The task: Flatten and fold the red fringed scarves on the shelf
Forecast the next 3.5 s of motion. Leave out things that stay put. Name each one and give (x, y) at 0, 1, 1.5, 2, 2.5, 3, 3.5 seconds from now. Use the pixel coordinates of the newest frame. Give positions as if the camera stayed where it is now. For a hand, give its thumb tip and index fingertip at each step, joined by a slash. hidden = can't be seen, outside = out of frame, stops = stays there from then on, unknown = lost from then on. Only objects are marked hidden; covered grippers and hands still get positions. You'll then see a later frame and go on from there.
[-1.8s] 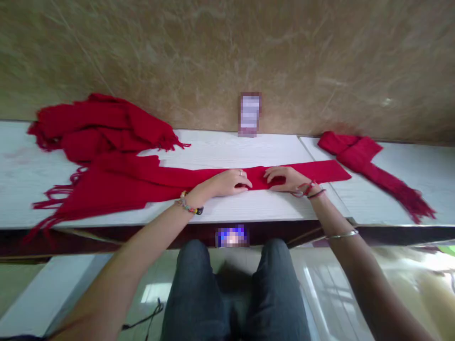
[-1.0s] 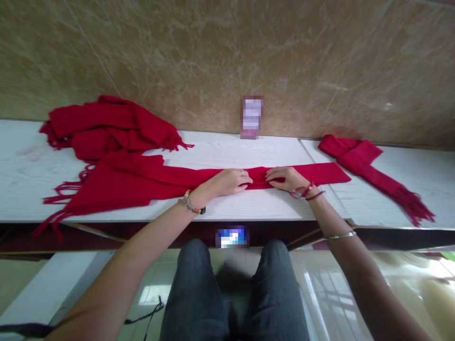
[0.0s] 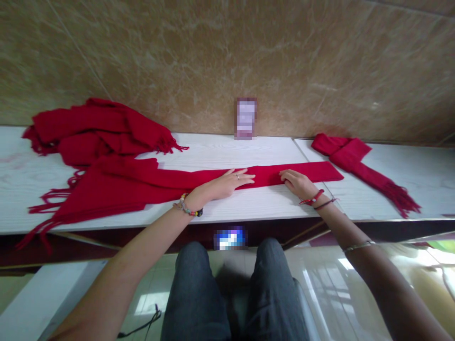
left hand: (232, 184)/(253, 186) (262, 187)/(268, 184) (261, 185)/(260, 183) (258, 185)/(260, 181) (258, 179)/(253, 178) (256, 181)/(257, 181) (258, 179)/(257, 182)
right hand: (285, 181)/(280, 184) (287, 181)/(272, 178) (287, 179)/(273, 177) (284, 181)/(272, 179) (282, 181)/(270, 180) (279, 181)/(270, 179) (277, 181)/(269, 175)

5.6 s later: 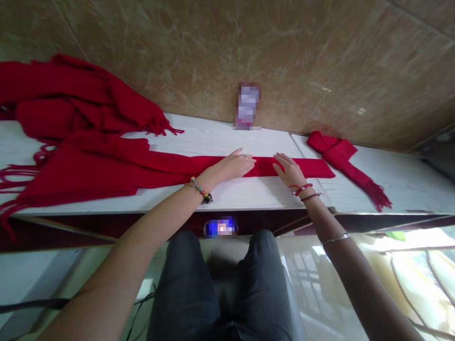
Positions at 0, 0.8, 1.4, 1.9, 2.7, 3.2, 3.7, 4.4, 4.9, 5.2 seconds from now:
long red fringed scarf: (183, 169) (182, 167) (182, 167) (182, 167) (177, 162) (173, 160) (174, 161) (174, 160) (180, 161) (222, 163)
left hand: (250, 167)/(254, 168) (247, 173)/(253, 163) (246, 173)/(252, 163) (246, 174)/(251, 163) (253, 161)/(255, 157) (253, 159)/(249, 160) (252, 160)/(252, 158) (255, 159)/(254, 158) (263, 158)/(263, 157) (271, 143)/(272, 142)

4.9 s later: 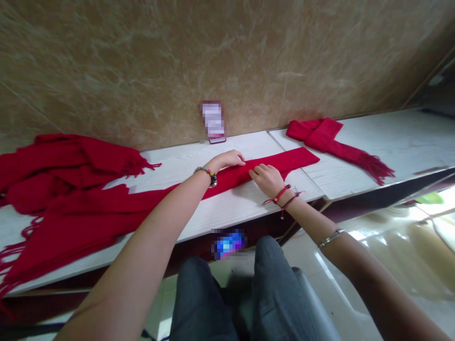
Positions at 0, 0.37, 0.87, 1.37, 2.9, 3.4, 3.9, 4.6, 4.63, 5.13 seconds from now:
long red fringed scarf: (158, 197) (196, 187) (228, 168) (212, 178) (224, 177) (227, 179) stops
left hand: (242, 166)/(244, 165) (241, 151)/(244, 150) (277, 119)/(283, 118) (292, 141)/(295, 141) (278, 157)/(289, 145) (284, 167)/(297, 155) (302, 174)/(297, 160) (294, 172)/(294, 161) (294, 172)/(293, 161) (279, 165)/(285, 157)
right hand: (253, 176)/(252, 177) (254, 162)/(252, 163) (298, 134)/(286, 124) (310, 151)/(301, 143) (309, 140)/(296, 131) (313, 151)/(302, 142) unknown

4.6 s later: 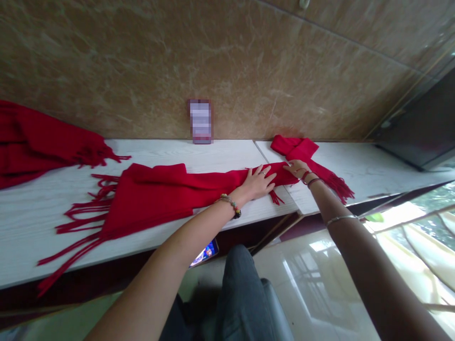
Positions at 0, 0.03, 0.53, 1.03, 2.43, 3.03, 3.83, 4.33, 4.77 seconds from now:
long red fringed scarf: (208, 187) (207, 187) (208, 187) (207, 187) (206, 187) (201, 187) (185, 184) (190, 184) (193, 184)
left hand: (274, 185)/(275, 175) (273, 185)/(274, 174) (261, 176)/(267, 169) (256, 172)/(265, 168) (255, 184)/(270, 179) (259, 183)/(262, 169) (111, 184)/(115, 166) (98, 182)/(107, 167) (112, 190)/(98, 161)
right hand: (283, 167)/(286, 165) (283, 167)/(286, 167) (285, 167)/(287, 168) (288, 163)/(285, 157) (280, 173)/(274, 167) (271, 174)/(268, 166) (255, 169)/(253, 162) (224, 171)/(222, 162) (227, 175)/(225, 168)

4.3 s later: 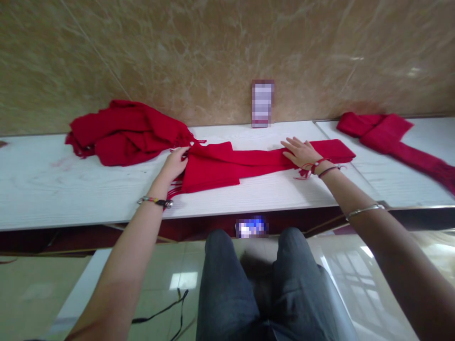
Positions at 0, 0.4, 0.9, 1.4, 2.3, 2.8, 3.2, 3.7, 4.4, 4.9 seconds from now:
long red fringed scarf: (252, 163) (254, 163) (226, 169) (222, 174) (223, 169) (226, 168) (225, 173) (228, 174) (228, 172) (236, 162)
left hand: (190, 157)/(193, 146) (197, 164)/(187, 142) (140, 165)/(120, 146) (138, 173)/(129, 165) (191, 163)/(175, 148) (200, 157)/(205, 153) (194, 180)/(198, 175) (195, 183)/(201, 177) (215, 180)/(215, 167) (225, 167)/(232, 154)
right hand: (285, 152)/(282, 143) (287, 156)/(283, 150) (297, 155)/(293, 151) (302, 157)/(298, 152) (278, 167)/(271, 157) (289, 157)/(276, 154) (292, 164)/(280, 163) (295, 171)/(282, 171) (292, 174)/(282, 168) (305, 157)/(298, 148)

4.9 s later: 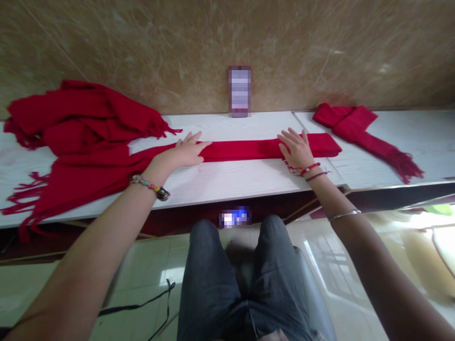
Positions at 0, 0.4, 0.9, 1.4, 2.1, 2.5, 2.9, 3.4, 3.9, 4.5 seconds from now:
long red fringed scarf: (213, 152) (193, 153) stops
left hand: (202, 158)/(209, 144) (246, 153)/(250, 142) (244, 154)/(245, 142) unknown
right hand: (280, 146)/(274, 137) (290, 145)/(284, 142) (297, 143)/(296, 135) (310, 143)/(308, 136) (301, 145)/(299, 136) (309, 139)/(312, 130) (256, 142)/(254, 137) (255, 150)/(250, 143) (262, 146)/(255, 139) (254, 160)/(247, 154)

